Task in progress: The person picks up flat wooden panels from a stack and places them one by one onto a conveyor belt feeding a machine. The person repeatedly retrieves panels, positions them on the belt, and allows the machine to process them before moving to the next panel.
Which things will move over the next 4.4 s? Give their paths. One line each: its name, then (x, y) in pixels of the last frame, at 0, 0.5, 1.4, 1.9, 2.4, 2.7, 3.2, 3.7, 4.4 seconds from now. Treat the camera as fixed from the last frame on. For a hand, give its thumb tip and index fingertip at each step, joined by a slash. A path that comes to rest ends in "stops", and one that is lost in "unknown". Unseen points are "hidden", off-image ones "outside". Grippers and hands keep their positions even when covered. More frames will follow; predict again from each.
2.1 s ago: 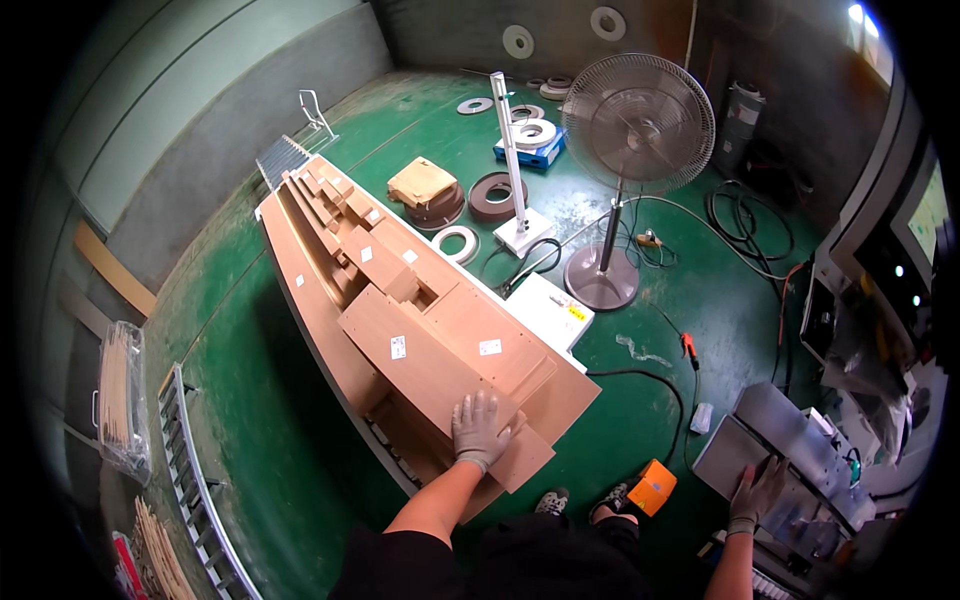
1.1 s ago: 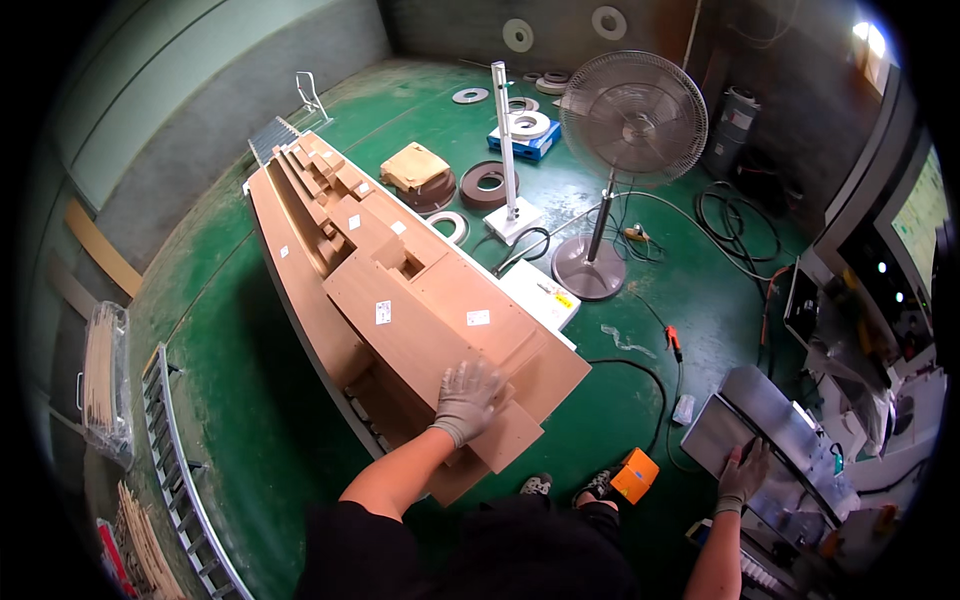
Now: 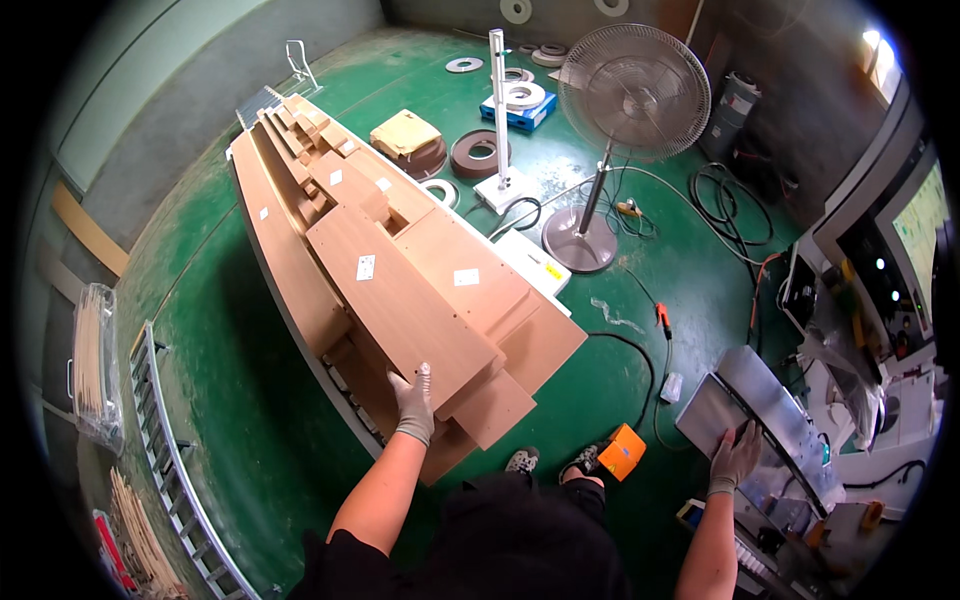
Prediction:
long wooden panel with label: (398, 294) (397, 296) (394, 303) (404, 316) (549, 414) (674, 469) (753, 503) (782, 497) (794, 490)
left hand: (427, 364)/(398, 360) (428, 363)/(400, 363) (428, 369)/(412, 364) (421, 398)/(429, 402) (530, 472)/(544, 476) (590, 451)/(597, 449) (631, 411)/(630, 401) (646, 445)/(649, 398) (665, 456)/(682, 405)
right hand: (733, 430)/(754, 423) (732, 429)/(753, 421) (719, 440)/(738, 429) (714, 440)/(735, 429) (573, 467)/(561, 444) (658, 489)/(640, 475) (757, 525)/(757, 518) (762, 533)/(761, 530) (763, 519)/(755, 514)

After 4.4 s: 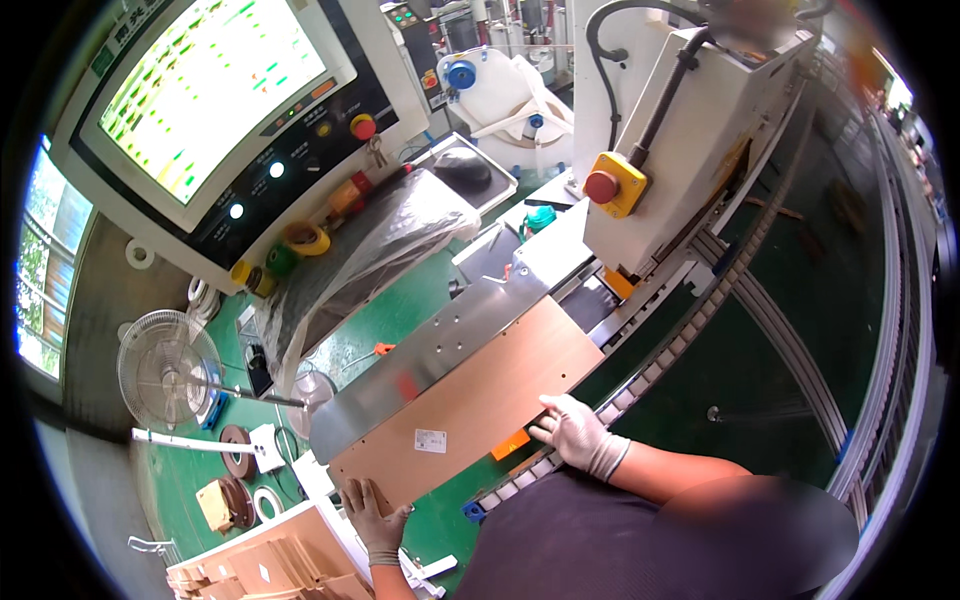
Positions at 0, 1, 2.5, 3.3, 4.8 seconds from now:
long wooden panel with label: (468, 405) (586, 329) (730, 218) hidden hidden
left hand: (414, 508)/(364, 481) (485, 452)/(451, 410) (366, 483)/(358, 467) (329, 475)/(331, 462) outside
right hand: (544, 397)/(539, 396) (585, 360)/(565, 371) (502, 454)/(516, 445) (502, 450)/(519, 441) (433, 539)/(426, 526)

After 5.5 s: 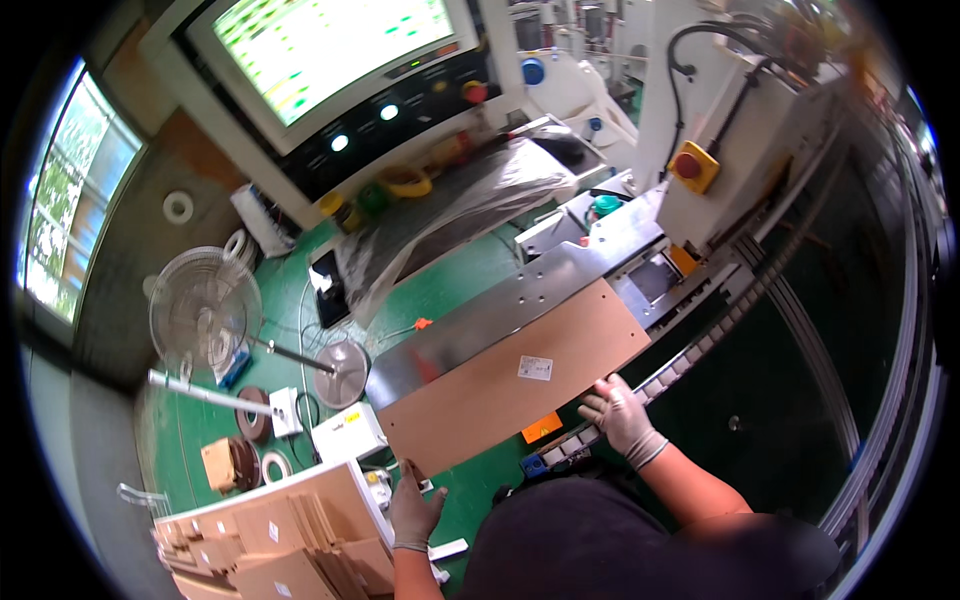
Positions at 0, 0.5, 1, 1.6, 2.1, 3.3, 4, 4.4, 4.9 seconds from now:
long wooden panel with label: (513, 375) (603, 318) (665, 286) (687, 271) hidden hidden hidden hidden hidden
long wooden panel with label: (282, 579) (282, 579) (282, 579) (282, 579) (297, 583) (426, 531) (441, 559) (480, 507) (496, 411)
left hand: (438, 487)/(400, 460) (532, 435)/(499, 389) (606, 388)/(591, 346) (339, 541)/(323, 537) outside (343, 555)/(346, 531) (257, 531)/(259, 533) (387, 523)/(393, 511) (403, 490)/(411, 482)
right hand: (601, 381)/(592, 372) (656, 319)/(677, 313) (653, 323)/(621, 336) (543, 427)/(547, 389) (505, 480)/(500, 459) (498, 496)/(484, 483) (537, 484)/(521, 412) (569, 446)/(558, 426) (604, 377)/(599, 376)

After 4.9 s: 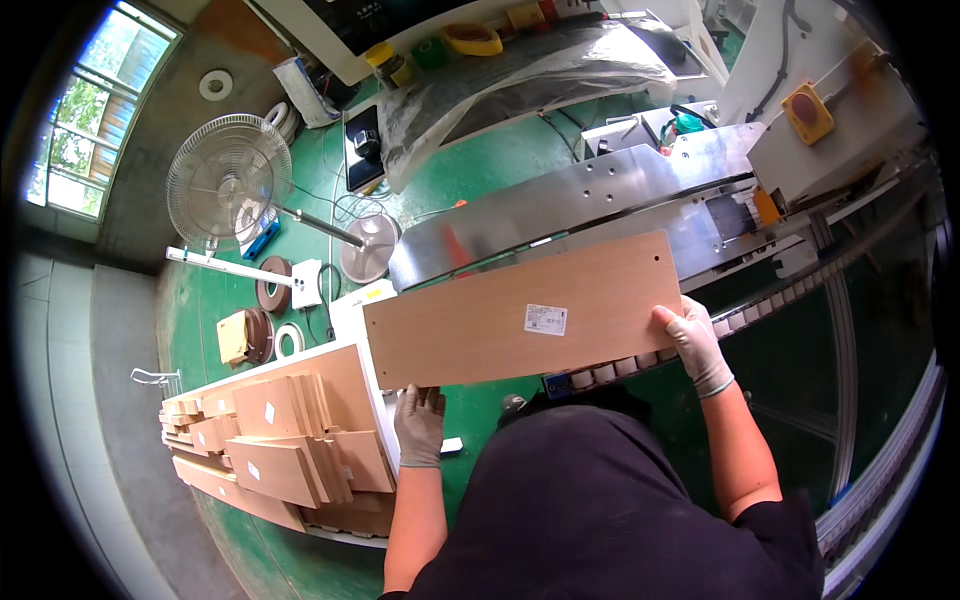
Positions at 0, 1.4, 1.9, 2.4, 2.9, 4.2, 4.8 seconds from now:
long wooden panel with label: (525, 315) (712, 237) (755, 218) hidden hidden hidden hidden
long wooden panel with label: (271, 469) (271, 469) (271, 469) (261, 479) (263, 479) (429, 444) (533, 448)
left hand: (406, 385)/(417, 378) (638, 318)/(604, 309) (470, 388)/(474, 386) (333, 504)/(338, 500) (330, 500)/(339, 501) (278, 431)/(279, 414) (270, 383)/(275, 364)
right hand: (658, 308)/(650, 305) (714, 301)/(702, 293) (745, 275)/(728, 270) (548, 384)/(545, 368) (529, 378)/(531, 359) (580, 355)/(552, 323) (651, 401)/(701, 302)

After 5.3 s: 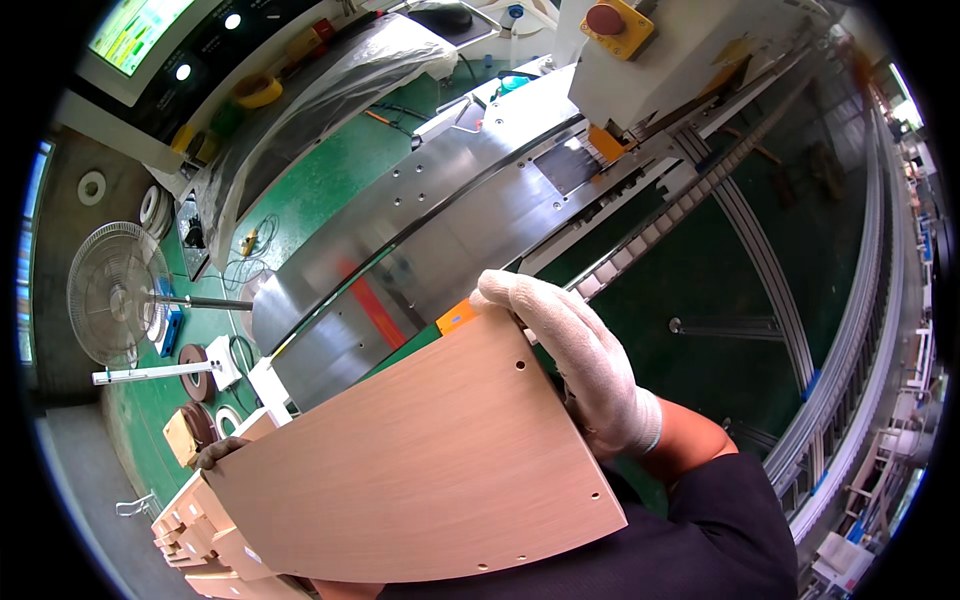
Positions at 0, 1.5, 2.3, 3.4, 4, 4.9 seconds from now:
long wooden panel with label: (413, 468) (515, 214) (616, 164) hidden hidden hidden
left hand: (196, 466)/(190, 446) (425, 361)/(384, 314) (494, 300)/(483, 269) (313, 548)/(317, 549) (318, 557)/(321, 552) (304, 556)/(300, 539)
right hand: (498, 414)/(493, 290) (571, 252)/(559, 239) (589, 220)/(570, 222) (375, 309)/(376, 306) (371, 306)/(374, 303) (343, 524)/(346, 496)

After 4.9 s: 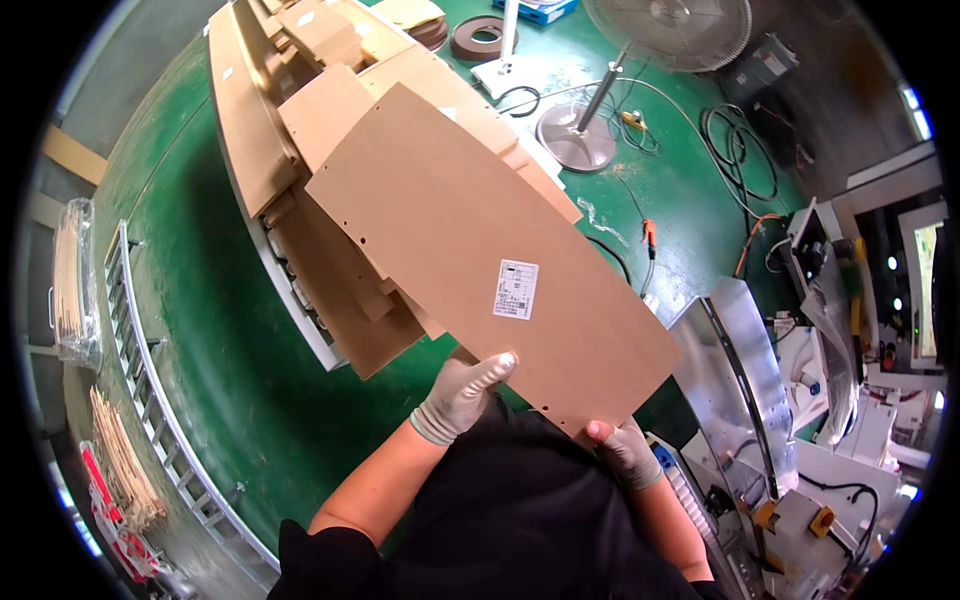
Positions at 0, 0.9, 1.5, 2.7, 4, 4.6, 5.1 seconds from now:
long wooden panel with label: (487, 262) (676, 396) (725, 434) (745, 499) hidden hidden hidden
long wooden panel with label: (326, 117) (326, 117) (326, 117) (326, 117) (366, 155) (363, 195) (421, 276)
left hand: (511, 357)/(517, 331) (599, 307)/(593, 281) (632, 390)/(654, 345) (666, 439)/(677, 415) (390, 262)/(369, 261) (369, 322)/(380, 325) (419, 321)/(420, 298)
right hand: (591, 425)/(578, 389) (693, 495)/(688, 475) (720, 510)/(718, 502) (717, 511)/(715, 502) (656, 441)/(664, 429) (658, 448)/(669, 435) (646, 443)/(655, 423)

